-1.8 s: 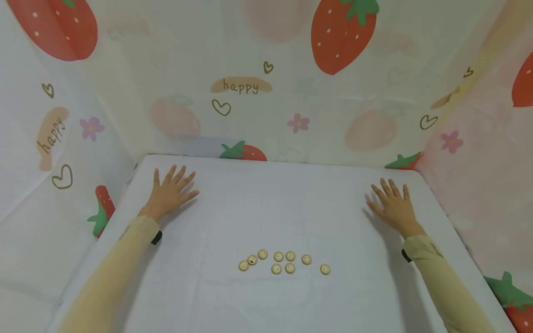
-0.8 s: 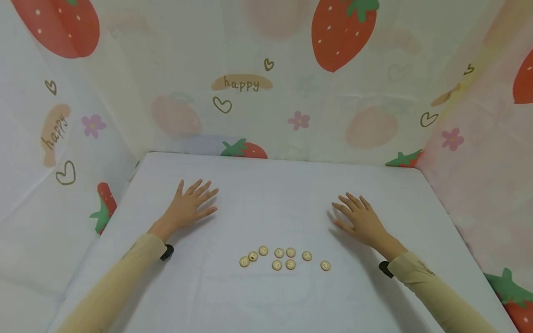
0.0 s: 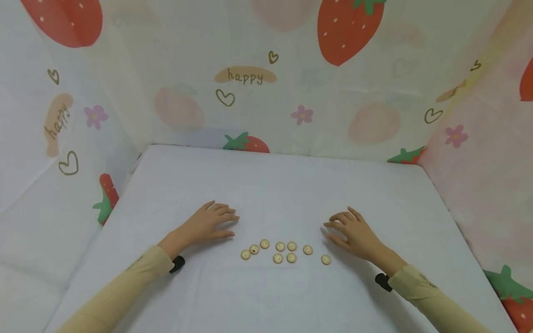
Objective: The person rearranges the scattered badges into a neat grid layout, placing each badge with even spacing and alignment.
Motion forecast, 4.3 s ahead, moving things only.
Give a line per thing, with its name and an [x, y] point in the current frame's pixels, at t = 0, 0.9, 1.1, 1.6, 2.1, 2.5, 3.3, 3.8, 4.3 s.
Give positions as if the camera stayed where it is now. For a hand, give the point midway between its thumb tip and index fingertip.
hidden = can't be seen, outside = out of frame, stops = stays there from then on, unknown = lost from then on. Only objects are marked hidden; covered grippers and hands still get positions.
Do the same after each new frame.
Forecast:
round gold badge: [326, 260] [326, 260] [326, 260] [325, 259] [325, 254] [325, 246] [328, 229] [331, 220] [334, 208]
left hand: [235, 222] [243, 247] stops
right hand: [319, 226] [321, 252] [319, 254] [318, 254] [318, 249] [318, 242] [322, 226] [324, 218] [326, 207]

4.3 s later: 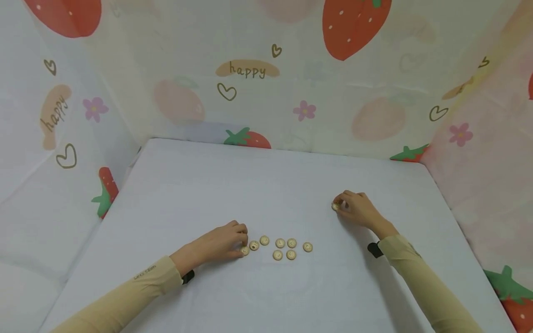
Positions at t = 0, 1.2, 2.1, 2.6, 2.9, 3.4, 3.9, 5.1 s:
round gold badge: [335, 206] [338, 192] [340, 188] stops
right hand: [327, 204] [330, 190] [334, 186] [332, 186] [332, 186] [333, 187] [330, 191] [310, 213]

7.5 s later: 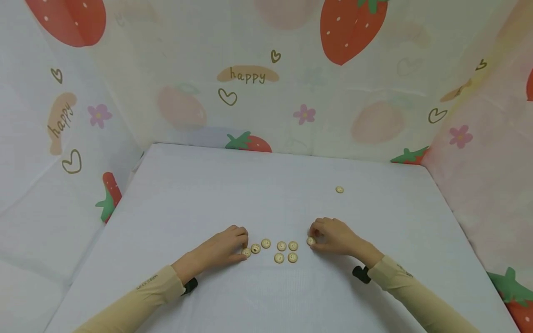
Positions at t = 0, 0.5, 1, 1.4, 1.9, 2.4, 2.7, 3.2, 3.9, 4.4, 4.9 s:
round gold badge: [311, 241] [314, 231] [317, 223] [320, 214] [321, 205] [322, 196] [322, 194] [322, 190] stops
right hand: [305, 236] [308, 227] [311, 220] [314, 211] [315, 202] [316, 195] [316, 192] [315, 188] stops

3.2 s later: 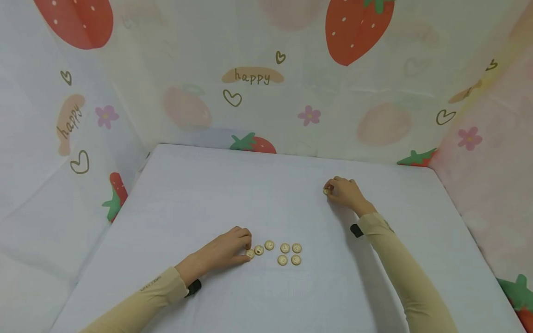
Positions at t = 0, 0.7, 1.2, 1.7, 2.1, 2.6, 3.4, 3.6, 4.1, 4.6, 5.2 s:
right hand: [320, 190] [319, 188] [321, 191] [319, 188] [318, 187] [319, 188] [319, 188] [320, 188] [321, 189] [320, 194] [315, 203]

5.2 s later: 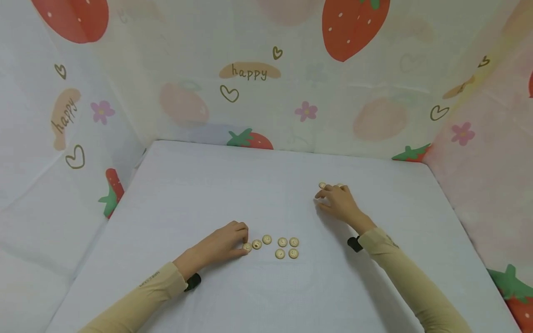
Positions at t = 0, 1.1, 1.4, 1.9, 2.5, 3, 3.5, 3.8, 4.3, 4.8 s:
round gold badge: [294, 241] [294, 241] [294, 241] [294, 241] [294, 242] [295, 241] [294, 239] [295, 234] [298, 228] [299, 221]
right hand: [311, 199] [300, 219] [297, 225] [290, 235] [289, 237] [290, 236] [290, 233] [290, 229] [291, 224] [293, 218]

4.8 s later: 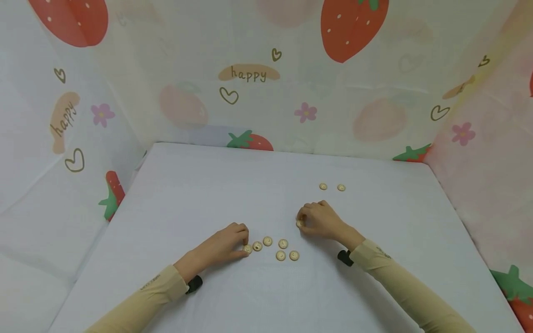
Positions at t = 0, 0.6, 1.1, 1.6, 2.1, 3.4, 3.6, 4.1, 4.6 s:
round gold badge: [300, 223] [304, 212] [304, 203] [305, 195] [305, 190] [306, 185] stops
right hand: [293, 219] [298, 208] [298, 200] [299, 192] [300, 188] [299, 183] [298, 183] [300, 183] [302, 187]

